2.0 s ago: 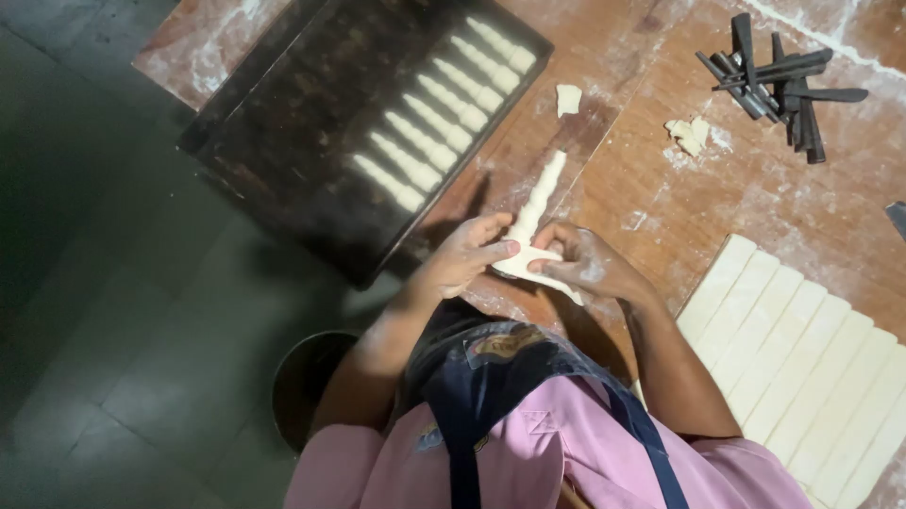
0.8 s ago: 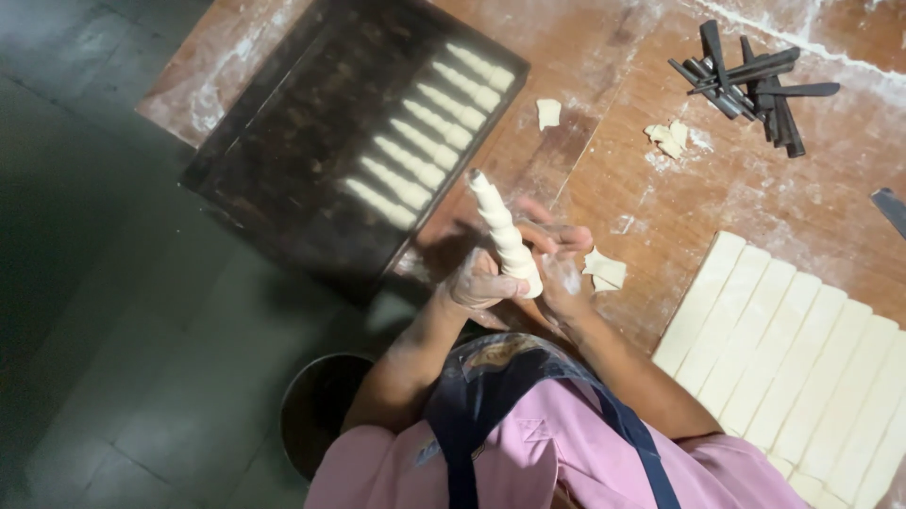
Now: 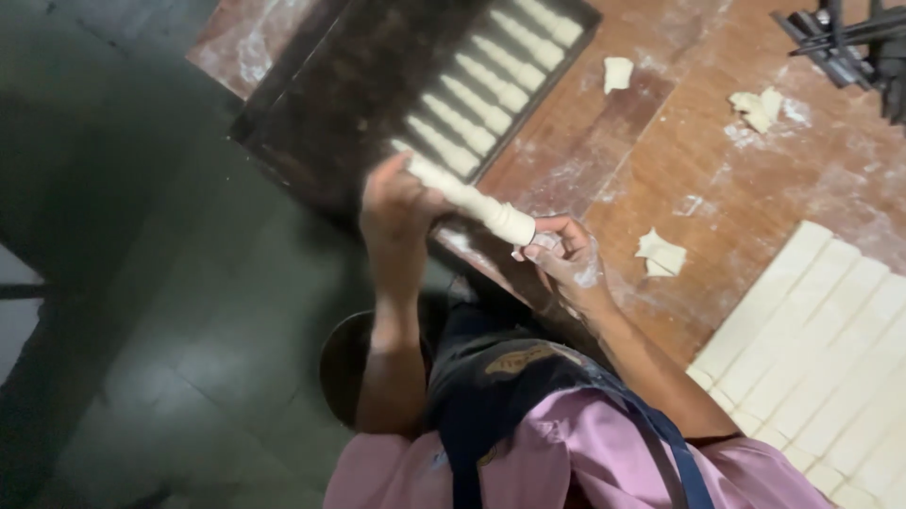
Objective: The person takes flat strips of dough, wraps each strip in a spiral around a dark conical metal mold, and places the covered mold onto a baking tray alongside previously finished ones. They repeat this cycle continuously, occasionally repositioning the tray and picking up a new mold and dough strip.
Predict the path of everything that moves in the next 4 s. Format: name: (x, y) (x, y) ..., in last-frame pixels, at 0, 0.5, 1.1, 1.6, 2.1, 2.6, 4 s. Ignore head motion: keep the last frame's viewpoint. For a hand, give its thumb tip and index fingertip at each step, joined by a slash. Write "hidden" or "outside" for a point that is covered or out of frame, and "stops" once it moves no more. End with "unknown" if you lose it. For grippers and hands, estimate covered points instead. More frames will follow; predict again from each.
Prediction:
dough-wrapped cone mold: (470, 201) (424, 191) (426, 179) (436, 196) stops
conical metal mold: hidden hidden hidden hidden hidden (872, 90) (751, 279)
dough scrap: (660, 254) (660, 254) (660, 254) (660, 254) (660, 254) (744, 229) (736, 136)
left hand: (438, 191)/(411, 156) (393, 169)/(379, 152) (378, 158)/(381, 133) (406, 171)/(400, 157) (524, 166)/(521, 160) (775, 246)/(785, 203) (766, 309)/(772, 306)
right hand: (528, 248)/(532, 228) (452, 223)/(461, 207) (457, 204)/(460, 197) (494, 240)/(509, 231) (857, 78)/(905, 45) (872, 125)/(867, 133) outside

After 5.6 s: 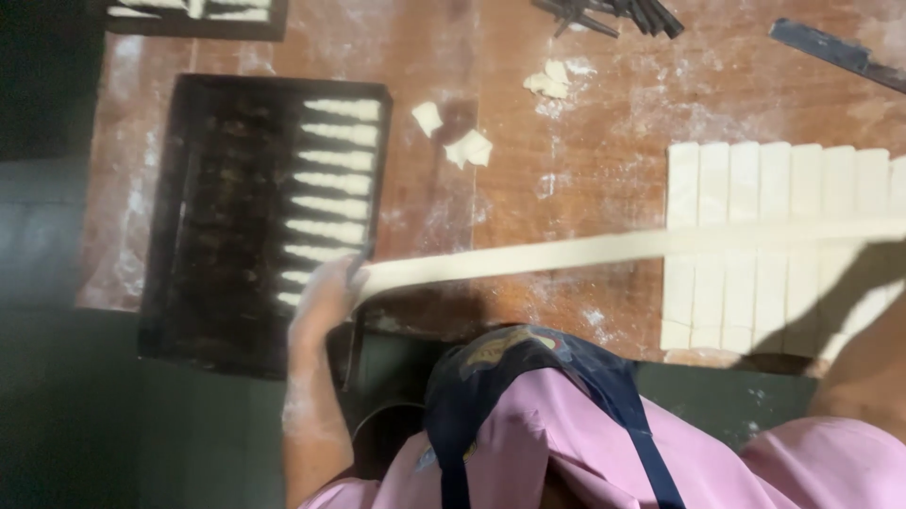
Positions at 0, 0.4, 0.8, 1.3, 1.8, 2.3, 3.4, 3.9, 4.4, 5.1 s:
conical metal mold: (353, 271) (473, 261) (436, 248) (466, 231) (460, 252) (483, 237) (510, 204) (502, 200) (502, 212) (491, 204)
long dough strip: (623, 247) (663, 256) (650, 248) (639, 262) (636, 264) (658, 258) (661, 261) (664, 264) (660, 260) (641, 270)
left hand: (369, 274)/(368, 269) (471, 270)/(476, 253) (453, 262)/(444, 250) (453, 250)/(460, 232) (472, 245)/(474, 240) (493, 251)/(480, 239) (493, 247)/(504, 244) (493, 247)/(492, 244) (478, 246)/(497, 260) (449, 254)/(479, 265)

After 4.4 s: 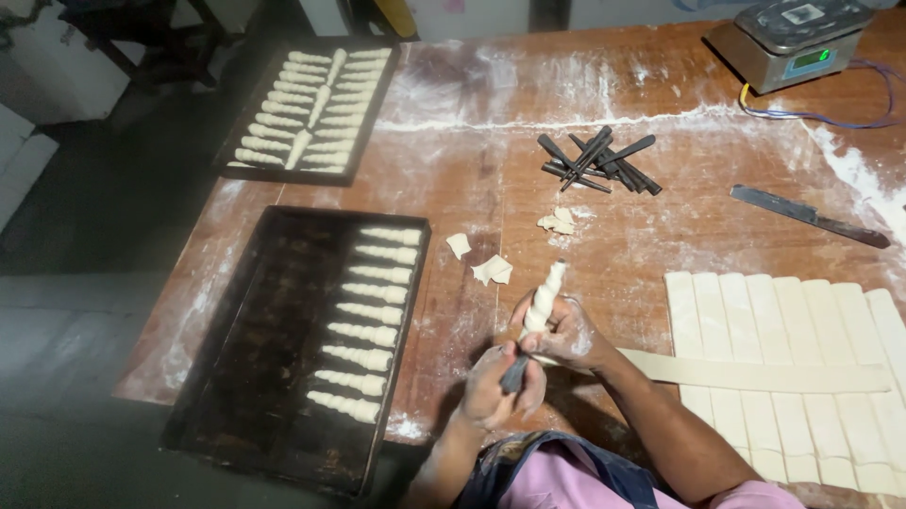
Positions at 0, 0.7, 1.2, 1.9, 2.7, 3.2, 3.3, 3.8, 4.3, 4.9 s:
conical metal mold: (535, 322) (522, 312) (529, 289) (542, 298) (550, 300) (553, 309) (546, 313) (541, 328) (484, 344) (457, 340)
long dough strip: (679, 370) (670, 377) (664, 381) (668, 389) (668, 394) (672, 400) (675, 401) (672, 410) (672, 418) (654, 404)
left hand: (515, 349)/(531, 365) (492, 351)/(517, 364) (503, 347)/(520, 356) (502, 349)/(516, 347) (528, 358)/(515, 343) (525, 354)/(520, 352) (532, 365)/(514, 345) (494, 362)/(507, 387) (515, 395)/(511, 370) (488, 383)/(488, 357)
right hand: (521, 340)/(518, 320) (511, 351)/(505, 320) (515, 336)/(515, 303) (525, 346)/(519, 314) (536, 339)/(524, 323) (541, 339)/(524, 330) (546, 338)/(522, 335) (526, 383)/(513, 359) (513, 401)/(522, 401) (529, 352)/(531, 335)

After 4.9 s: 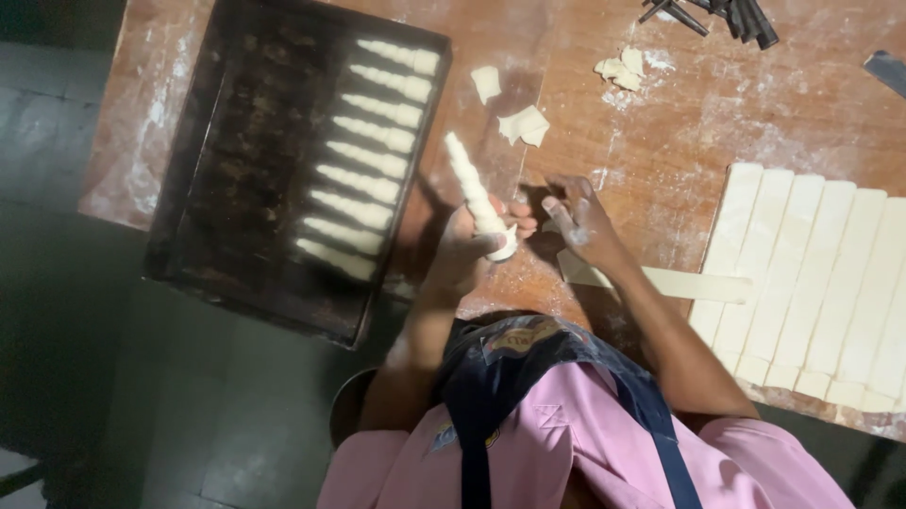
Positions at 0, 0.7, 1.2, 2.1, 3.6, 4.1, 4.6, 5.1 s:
conical metal mold: (478, 198) (450, 201) (386, 227) (327, 224) (383, 222) stops
conical metal mold: hidden hidden hidden hidden (751, 35) (532, 187) (539, 194) (549, 210)
long dough strip: (660, 281) (660, 281) (660, 281) (660, 281) (660, 281) (660, 281) (714, 236) (693, 234)
small dough offcut: (562, 215) (573, 197) (573, 197) (573, 197) (573, 197) (573, 197) hidden hidden
left hand: (500, 239)/(503, 208) (482, 240)/(480, 209) (346, 228)/(321, 205) (313, 217)/(315, 208) (595, 159)/(590, 153) (552, 186)/(547, 180) (537, 202)/(542, 185) (564, 200)/(556, 201)
right hand: (548, 204)/(552, 182) (541, 220)/(540, 195) (468, 257)/(473, 238) (384, 243)/(387, 234) (748, 68)/(755, 85) (621, 183)/(623, 166) (593, 194)/(594, 187) (569, 204)/(571, 207)

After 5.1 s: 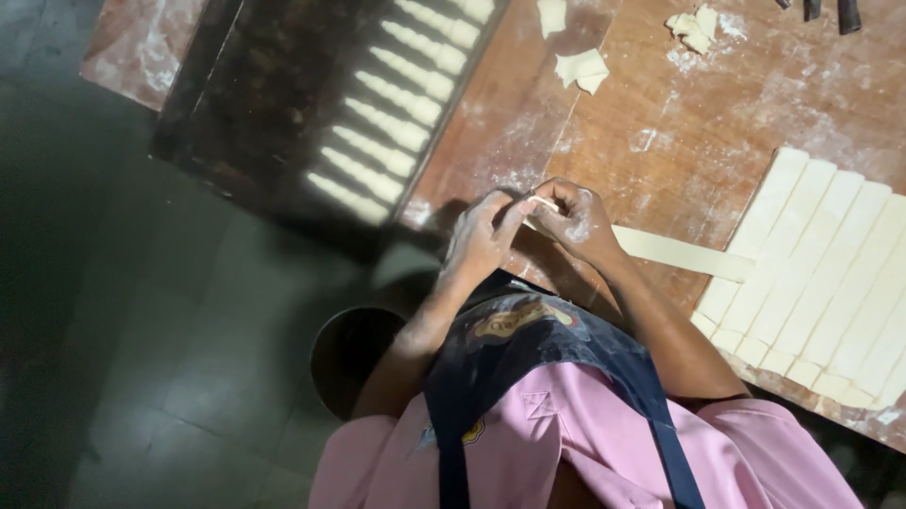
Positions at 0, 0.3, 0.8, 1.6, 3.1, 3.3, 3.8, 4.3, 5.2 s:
conical metal mold: (510, 209) (514, 224) (535, 240) (568, 212) (617, 164) (613, 163) (626, 154) (623, 155) (635, 172)
long dough strip: (651, 246) (649, 251) (570, 188) (587, 160) (625, 141) (616, 144) (619, 149) (617, 149) (623, 172)
left hand: (522, 203)/(518, 201) (520, 201)/(529, 221) (534, 235)/(541, 237) (534, 234)/(555, 249) (540, 216)/(551, 220) (537, 210)/(561, 242) (537, 212)/(551, 213) (549, 218)/(552, 216) (556, 223)/(547, 203)
right hand: (531, 205)/(534, 207) (532, 221)/(530, 202) (557, 204)/(562, 168) (566, 213)/(557, 176) (566, 188)/(567, 156) (558, 198)/(560, 164) (548, 196)/(554, 166) (566, 208)/(557, 167) (583, 203)/(562, 174)

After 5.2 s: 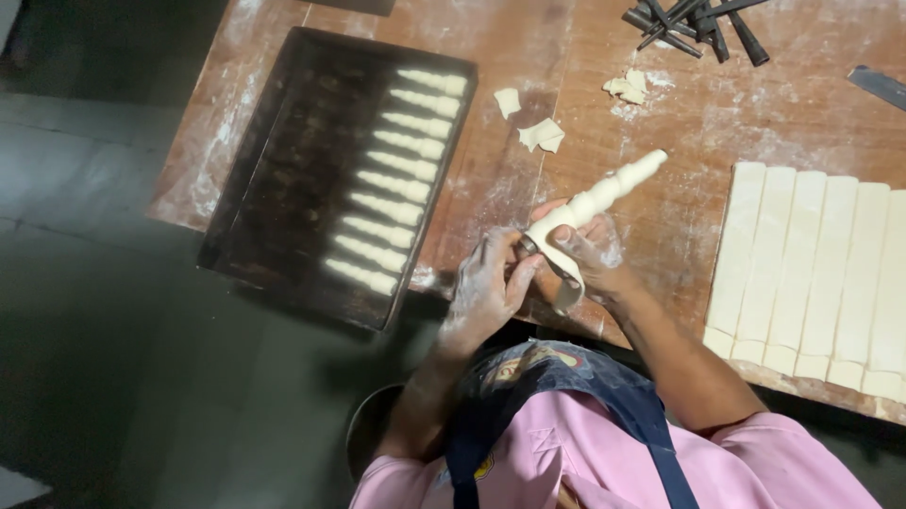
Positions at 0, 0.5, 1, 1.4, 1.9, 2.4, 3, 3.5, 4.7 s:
dark baking tray: (338, 175) (338, 175) (338, 175) (338, 175) (338, 175) (338, 175) (338, 175) (328, 217) (319, 199)
conical metal mold: (592, 202) (592, 208) (527, 223) (500, 234) (472, 245) (454, 255) (374, 268) (346, 280) (346, 280)
long dough strip: (586, 206) (586, 211) (526, 228) (500, 239) (472, 245) (454, 255) (374, 268) (346, 280) (346, 280)
left hand: (532, 252)/(524, 239) (500, 234)/(508, 272) (522, 267)/(523, 240) (519, 282)/(515, 254) (498, 277)/(498, 252) (484, 290)/(490, 252) (317, 261)/(301, 242) (327, 248)/(317, 253) (322, 274)/(308, 276)
right hand: (554, 235)/(537, 217) (537, 260)/(532, 217) (527, 282)/(527, 269) (528, 279)/(536, 270) (542, 247)/(544, 223) (511, 260)/(497, 231) (445, 287)/(451, 270) (388, 299)/(392, 284) (413, 248)/(431, 235)

